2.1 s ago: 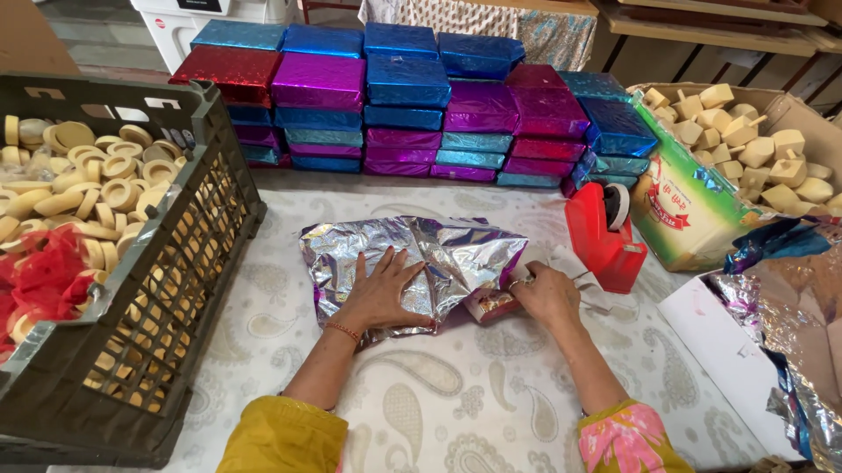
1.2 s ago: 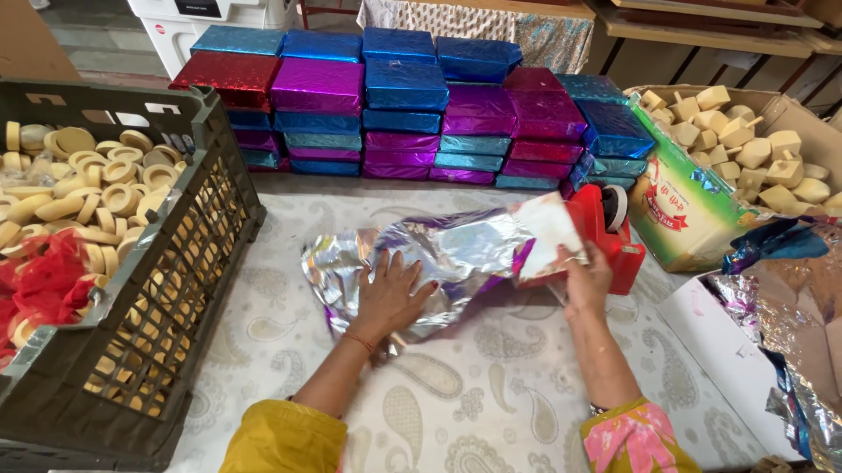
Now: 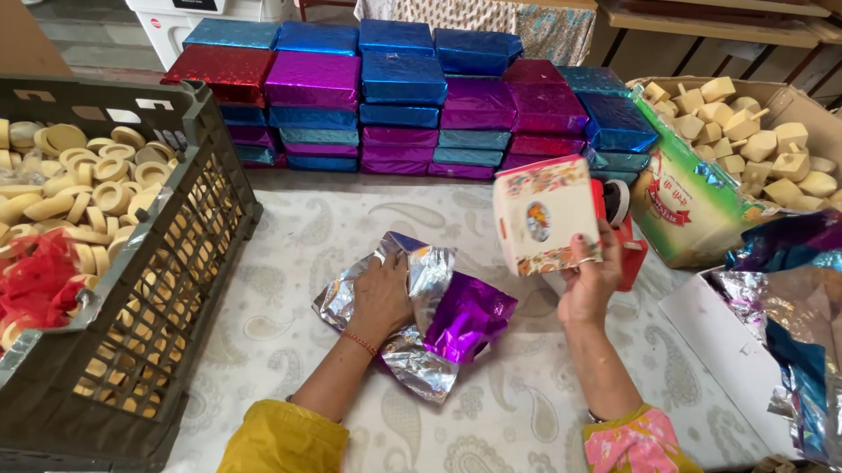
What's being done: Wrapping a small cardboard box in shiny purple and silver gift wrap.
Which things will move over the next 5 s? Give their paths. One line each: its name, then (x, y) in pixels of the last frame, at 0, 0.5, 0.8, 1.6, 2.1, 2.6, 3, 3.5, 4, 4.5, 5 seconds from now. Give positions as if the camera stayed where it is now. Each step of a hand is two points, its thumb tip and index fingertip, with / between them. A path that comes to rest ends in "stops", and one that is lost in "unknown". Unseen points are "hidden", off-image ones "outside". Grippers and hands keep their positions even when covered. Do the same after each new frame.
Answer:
small floral cardboard box: (546, 215) (536, 229) (542, 229) (545, 222) (471, 277) (508, 249) (505, 243) (490, 247) (457, 274) stops
purple and silver gift wrap sheet: (421, 309) (417, 306) (422, 304) (422, 302) (409, 306) (441, 281) (453, 292) (462, 310) (455, 312) stops
left hand: (430, 292)/(399, 253) (418, 285)/(417, 273) (416, 293)/(425, 268) (434, 298)/(410, 259) (436, 299)/(405, 241) (450, 311)/(449, 278) (466, 339)/(464, 300) (439, 292)/(442, 270) (419, 257)/(417, 254) (424, 279)/(414, 257) (425, 285)/(410, 257)
right hand: (581, 236)/(598, 220) (567, 241)/(574, 232) (571, 241)/(578, 233) (579, 238)/(581, 227) (510, 272)/(506, 249) (536, 252)/(547, 241) (532, 252)/(546, 235) (503, 268)/(523, 243) (501, 303)/(474, 267) (482, 315)/(466, 275) (484, 310)/(464, 278)

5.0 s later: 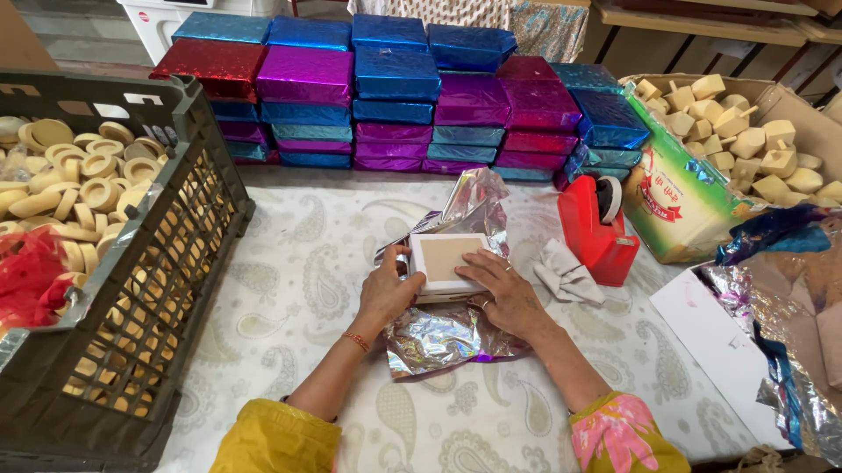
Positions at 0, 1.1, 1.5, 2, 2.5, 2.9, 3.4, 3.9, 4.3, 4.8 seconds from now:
small floral cardboard box: (449, 263) (446, 258) (443, 257) (443, 258) (442, 262) (442, 261) (442, 261) (449, 283) (459, 281) (469, 284)
purple and silver gift wrap sheet: (445, 307) (454, 294) (454, 294) (454, 294) (454, 294) (461, 286) (465, 283) (479, 293) (469, 295) (466, 293)
left hand: (420, 278)/(405, 251) (445, 304)/(448, 267) (440, 300)/(446, 268) (441, 301)/(448, 272) (379, 233)/(365, 222) (404, 216)/(388, 196) (400, 187)/(404, 185) (442, 271)/(441, 231) (445, 293)/(449, 264) (444, 291)/(451, 269)
right hand: (479, 302)/(458, 270) (491, 300)/(455, 270) (471, 294)/(460, 265) (474, 293)/(460, 265) (471, 294)/(460, 265) (469, 293)/(460, 264) (470, 293)/(460, 265) (472, 294)/(467, 264) (476, 295)/(470, 266) (499, 262)/(512, 234)

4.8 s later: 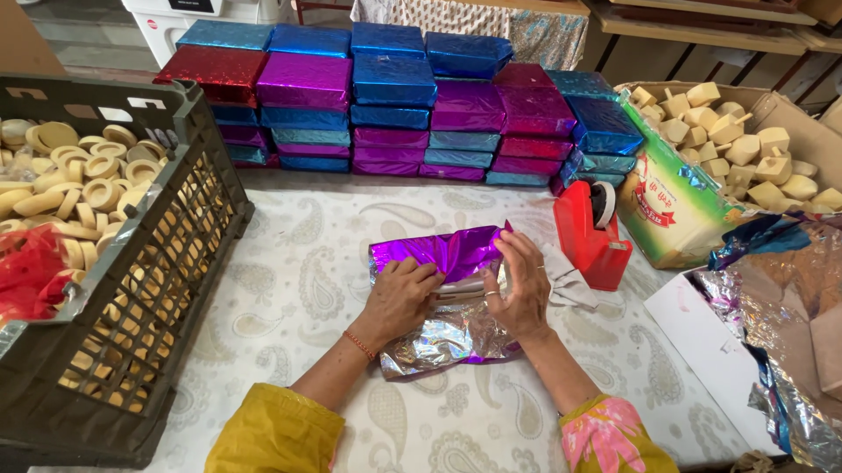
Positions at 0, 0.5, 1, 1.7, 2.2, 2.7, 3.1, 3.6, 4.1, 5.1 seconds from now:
small floral cardboard box: (458, 290) (459, 289) (461, 288) (460, 289) (460, 287) (455, 290) (446, 292) (449, 293) (446, 293) (430, 292)
left hand: (433, 297)/(440, 275) (434, 296)/(439, 278) (433, 294)/(439, 277) (430, 292)/(438, 278) (429, 292)/(434, 281) (431, 295)/(435, 283) (432, 294)/(438, 259) (430, 295)/(434, 282) (429, 298)/(434, 284) (445, 351)/(439, 344)
right hand: (486, 268)/(498, 240) (499, 266)/(490, 238) (501, 268)/(494, 255) (515, 269)/(504, 248) (521, 269)/(514, 261) (463, 300)/(463, 262) (479, 299)/(463, 280) (470, 287)/(468, 263) (467, 303)/(454, 281) (470, 302)/(453, 280)

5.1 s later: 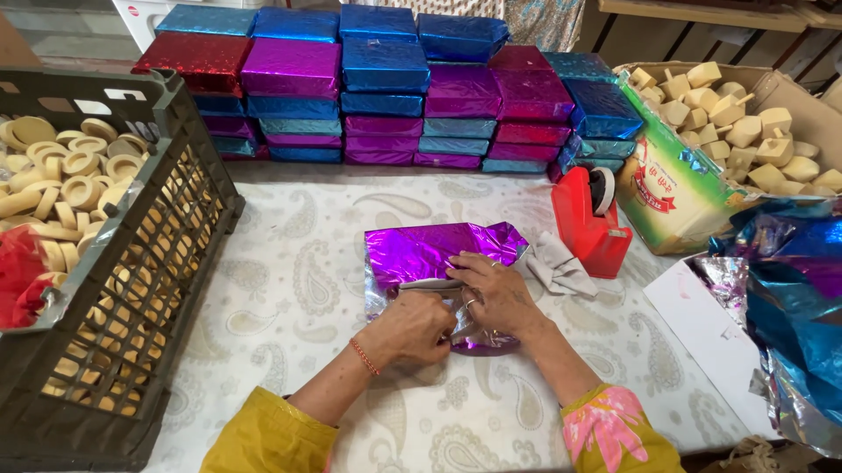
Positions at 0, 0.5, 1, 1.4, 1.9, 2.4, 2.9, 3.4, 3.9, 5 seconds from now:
purple and silver gift wrap sheet: (442, 276) (445, 268) (443, 258) (444, 258) (440, 265) (445, 276) (458, 269) (453, 266) (443, 272) (432, 281)
left hand: (444, 343)/(437, 336) (449, 301)/(450, 294) (436, 246)/(430, 241) (431, 236)/(428, 232) (424, 256)/(421, 245) (438, 282)/(415, 266) (445, 301)/(439, 280) (441, 304)/(439, 274) (399, 252)/(381, 220) (375, 266)/(378, 269)
right hand: (469, 293)/(450, 271) (460, 290)/(452, 273) (461, 299)/(460, 273) (463, 290)/(458, 265) (482, 265)/(494, 256) (454, 274)/(458, 271) (454, 280)/(464, 267) (446, 304)/(464, 263) (453, 314)/(446, 269) (447, 316)/(443, 263)

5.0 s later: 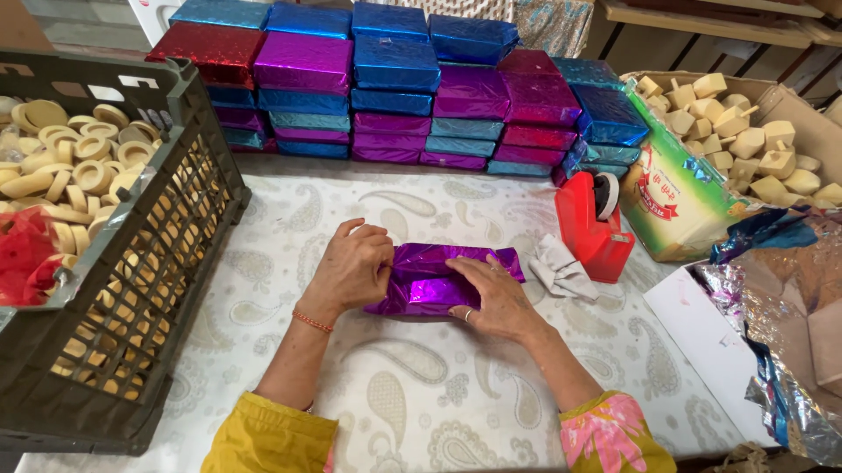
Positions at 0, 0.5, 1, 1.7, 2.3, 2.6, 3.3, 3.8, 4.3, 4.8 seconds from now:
left hand: (383, 262)/(386, 265) (439, 297)/(433, 268) (443, 312)/(444, 259) (442, 312)/(444, 259) (442, 311)/(442, 262) (443, 311)/(443, 259) (452, 307)/(440, 264) (446, 283)/(434, 276) (453, 307)/(438, 266) (451, 299)/(434, 262)
right hand: (452, 315)/(449, 263) (455, 315)/(448, 276) (499, 272)/(487, 253) (497, 268)/(494, 261) (482, 278)/(479, 253) (486, 268)/(484, 264) (487, 272)/(486, 267) (510, 268)/(499, 257) (519, 258)/(512, 254) (528, 254)/(527, 248)

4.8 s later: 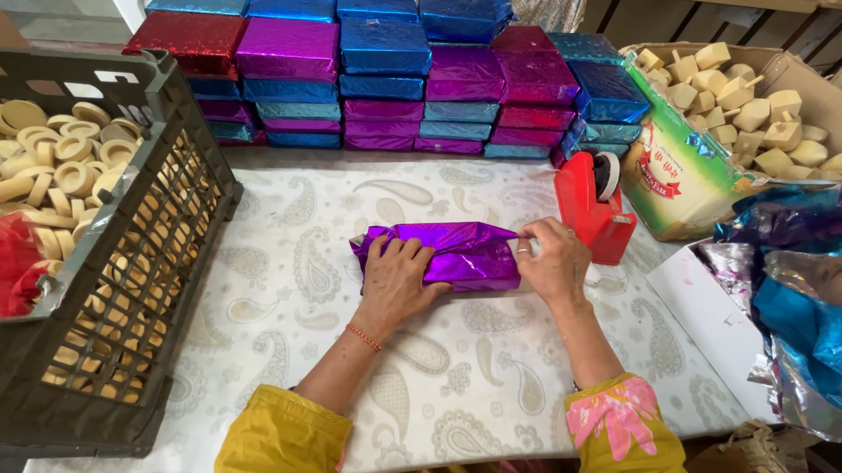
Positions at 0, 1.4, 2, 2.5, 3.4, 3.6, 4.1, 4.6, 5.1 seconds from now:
purple and silver gift wrap sheet: (445, 256) (435, 256) (435, 256) (431, 258) (426, 270) (426, 271) (428, 270) (425, 260) (407, 248)
left hand: (449, 288)/(430, 252) (429, 263)/(428, 239) (412, 250)/(410, 241) (391, 238)/(393, 235) (397, 230)/(371, 200) (406, 236)/(402, 230) (430, 253)/(418, 217) (434, 267)/(428, 257) (428, 264)/(423, 245)
right hand: (526, 240)/(524, 235) (474, 260)/(466, 249) (467, 254)/(469, 248) (445, 294)/(441, 264) (437, 295)/(442, 258) (443, 280)/(451, 254) (449, 275)/(454, 250) (467, 254)/(464, 243) (458, 240)/(458, 228)

